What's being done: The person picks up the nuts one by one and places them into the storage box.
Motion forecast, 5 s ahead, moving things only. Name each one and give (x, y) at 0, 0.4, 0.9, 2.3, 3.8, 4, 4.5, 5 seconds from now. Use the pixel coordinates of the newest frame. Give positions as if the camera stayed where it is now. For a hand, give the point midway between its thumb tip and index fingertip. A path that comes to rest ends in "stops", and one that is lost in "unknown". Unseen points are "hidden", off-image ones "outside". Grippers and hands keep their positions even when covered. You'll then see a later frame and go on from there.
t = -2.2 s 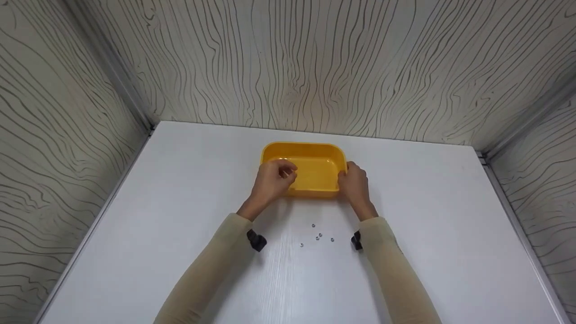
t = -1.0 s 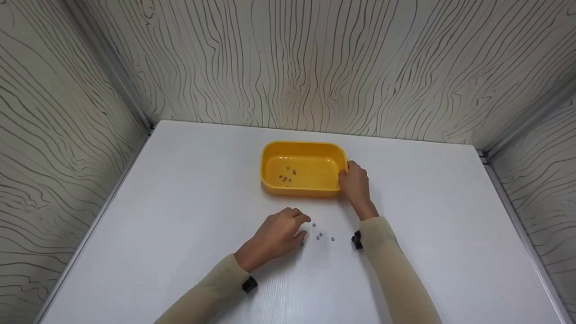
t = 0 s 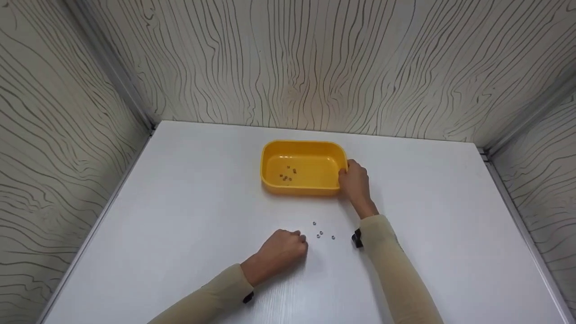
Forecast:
small metal nut: hidden hidden hidden hidden (294, 179) (311, 185) stops
left hand: (305, 251) (306, 252) (306, 254) (314, 242) (293, 171) (292, 171) (306, 196) (318, 223)

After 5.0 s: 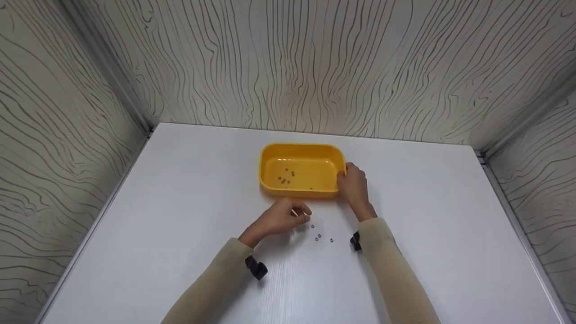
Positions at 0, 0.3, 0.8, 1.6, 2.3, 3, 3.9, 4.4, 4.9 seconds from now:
small metal nut: (312, 226) (312, 226) hidden hidden hidden (314, 224) (306, 188) (291, 170) (286, 184)
left hand: (316, 225) (320, 229) (318, 234) (318, 235) (317, 234) (319, 230) (313, 194) (296, 174) (293, 172)

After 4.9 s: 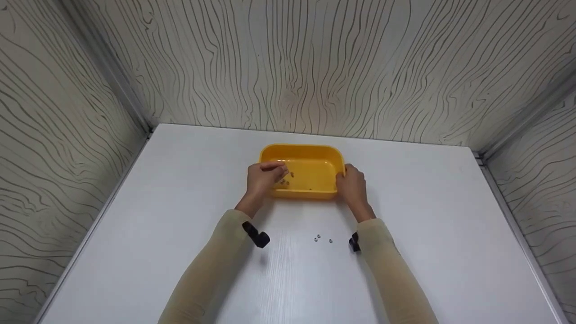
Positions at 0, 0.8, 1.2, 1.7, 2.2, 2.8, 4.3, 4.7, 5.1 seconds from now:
small metal nut: (316, 239) (316, 239) (316, 239) hidden hidden hidden hidden hidden (318, 212)
left hand: (292, 173) (313, 204) (324, 234) (321, 246) (320, 248) (320, 246) (322, 250) (324, 245) (325, 217)

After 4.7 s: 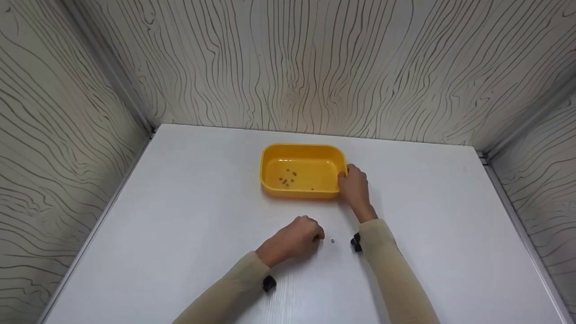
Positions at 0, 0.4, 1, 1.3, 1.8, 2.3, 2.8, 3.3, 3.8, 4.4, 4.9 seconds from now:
small metal nut: hidden (320, 211) (301, 174) (295, 165) (289, 166) (290, 168) stops
left hand: (326, 245) (327, 217) (305, 178) (301, 168) (294, 168) (297, 173) (317, 193) (333, 232) (329, 242) (329, 251) (328, 248)

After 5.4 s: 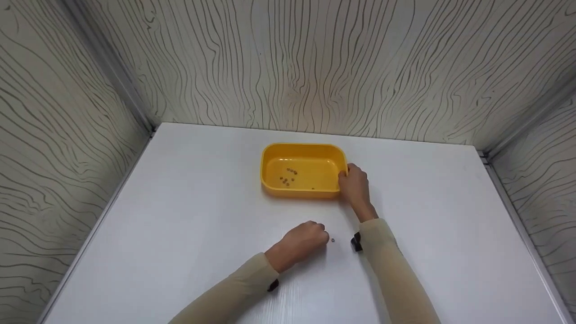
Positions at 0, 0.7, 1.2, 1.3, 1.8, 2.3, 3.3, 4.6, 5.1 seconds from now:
small metal nut: hidden hidden (323, 221) (323, 216) (316, 186) (309, 171) (301, 183) stops
left hand: (325, 245) (330, 241) (330, 229) (330, 225) (324, 194) (315, 176) (306, 171) (335, 244) (337, 250)

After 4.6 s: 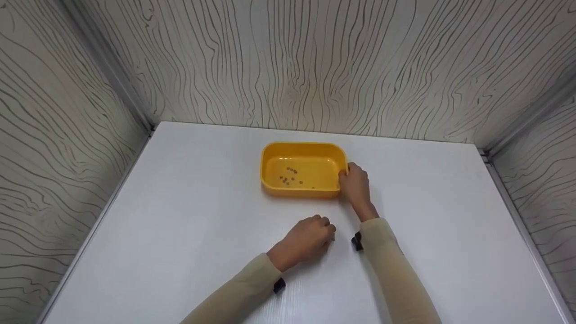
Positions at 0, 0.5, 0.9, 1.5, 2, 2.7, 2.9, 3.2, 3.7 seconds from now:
small metal nut: (333, 239) hidden hidden hidden hidden (334, 228) (334, 218) (329, 198) (316, 172)
left hand: (336, 243) (338, 249) (338, 251) (338, 248) (332, 245) (338, 236) (342, 226) (338, 204) (323, 179)

